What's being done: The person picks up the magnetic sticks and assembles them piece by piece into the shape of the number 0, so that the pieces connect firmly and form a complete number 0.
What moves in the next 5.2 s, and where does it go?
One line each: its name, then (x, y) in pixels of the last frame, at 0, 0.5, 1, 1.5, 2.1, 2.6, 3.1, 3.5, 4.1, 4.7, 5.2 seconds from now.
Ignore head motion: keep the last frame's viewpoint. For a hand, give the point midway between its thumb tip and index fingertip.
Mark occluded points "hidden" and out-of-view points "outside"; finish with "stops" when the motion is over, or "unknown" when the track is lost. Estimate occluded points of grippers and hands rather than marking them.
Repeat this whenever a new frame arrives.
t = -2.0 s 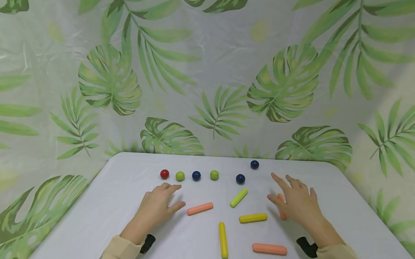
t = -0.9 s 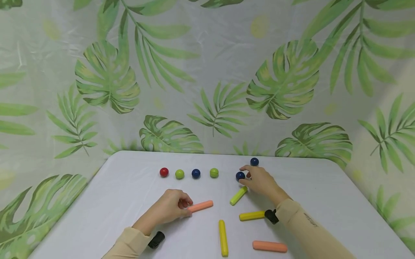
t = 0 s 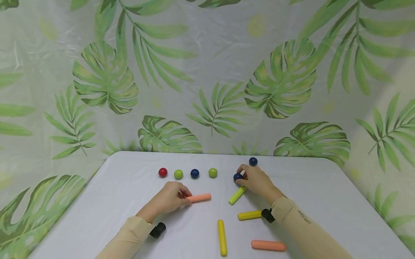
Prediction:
salmon pink magnetic stick: (198, 199) (204, 190) (210, 187) stops
dark blue magnetic ball: (238, 178) (233, 182) (229, 186) (230, 188) (228, 187) stops
left hand: (194, 200) (200, 191) (206, 188) (209, 186) (208, 186) (208, 184) (204, 182) (191, 169) (198, 171) (200, 173) (199, 179)
right hand: (239, 178) (234, 182) (232, 186) (232, 188) (226, 186) stops

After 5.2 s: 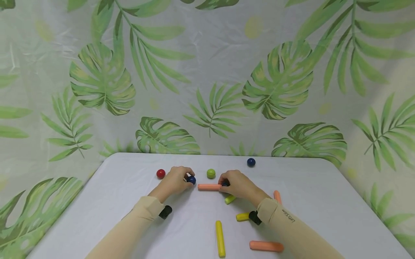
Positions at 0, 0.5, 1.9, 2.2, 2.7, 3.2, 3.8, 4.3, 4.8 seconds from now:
yellow magnetic stick: (220, 238) (220, 238) (220, 238) (220, 238) (220, 238) (221, 238) (219, 237) (214, 238) (207, 236)
left hand: (197, 180) (198, 185) (193, 186) (193, 193) (218, 227) (229, 236) (224, 237) (214, 242) (207, 241)
right hand: (222, 188) (222, 188) (199, 183) stops

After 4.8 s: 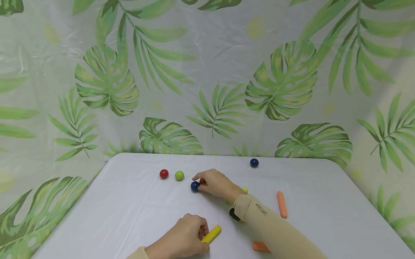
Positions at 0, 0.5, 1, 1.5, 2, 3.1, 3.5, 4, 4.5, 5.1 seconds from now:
yellow magnetic stick: (209, 237) (192, 215) (186, 204) (190, 203) stops
left hand: (209, 241) (194, 218) (188, 205) (192, 204) (195, 204) (193, 202) (186, 191) (180, 178) (182, 174) (184, 174)

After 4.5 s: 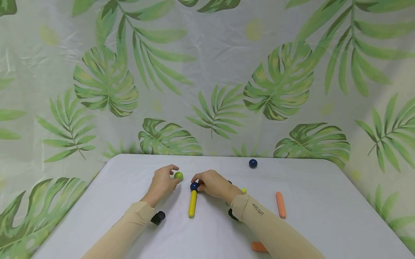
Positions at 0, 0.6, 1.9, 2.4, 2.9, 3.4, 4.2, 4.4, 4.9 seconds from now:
lime green magnetic ball: (178, 176) (178, 176) (179, 177) (177, 182) (179, 190) (178, 203) (181, 220) (184, 221) (186, 224)
left hand: (181, 174) (183, 175) (184, 177) (182, 180) (182, 190) (183, 202) (187, 220) (189, 222) (191, 223)

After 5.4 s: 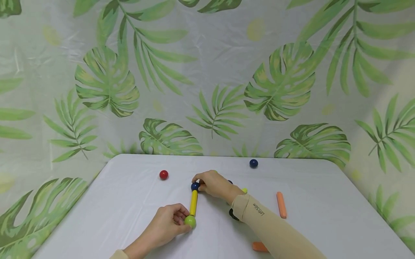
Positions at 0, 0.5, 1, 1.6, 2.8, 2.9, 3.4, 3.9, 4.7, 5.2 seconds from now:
lime green magnetic stick: (244, 191) (244, 191) (244, 191) (244, 191) (236, 197) (236, 198) (235, 199) (230, 198) (209, 232) (196, 243)
right hand: (199, 185) (199, 185) (199, 185) (202, 183) (242, 197) (242, 198) (241, 199) (235, 199) (214, 228) (202, 240)

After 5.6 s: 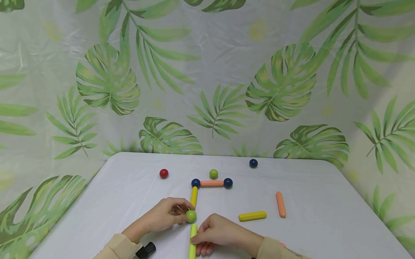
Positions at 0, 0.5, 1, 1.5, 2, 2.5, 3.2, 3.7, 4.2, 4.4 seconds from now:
right hand: (196, 241) (193, 240) (192, 238) (192, 237) (191, 236) (191, 236) (204, 216) (217, 182) (216, 169) (216, 168)

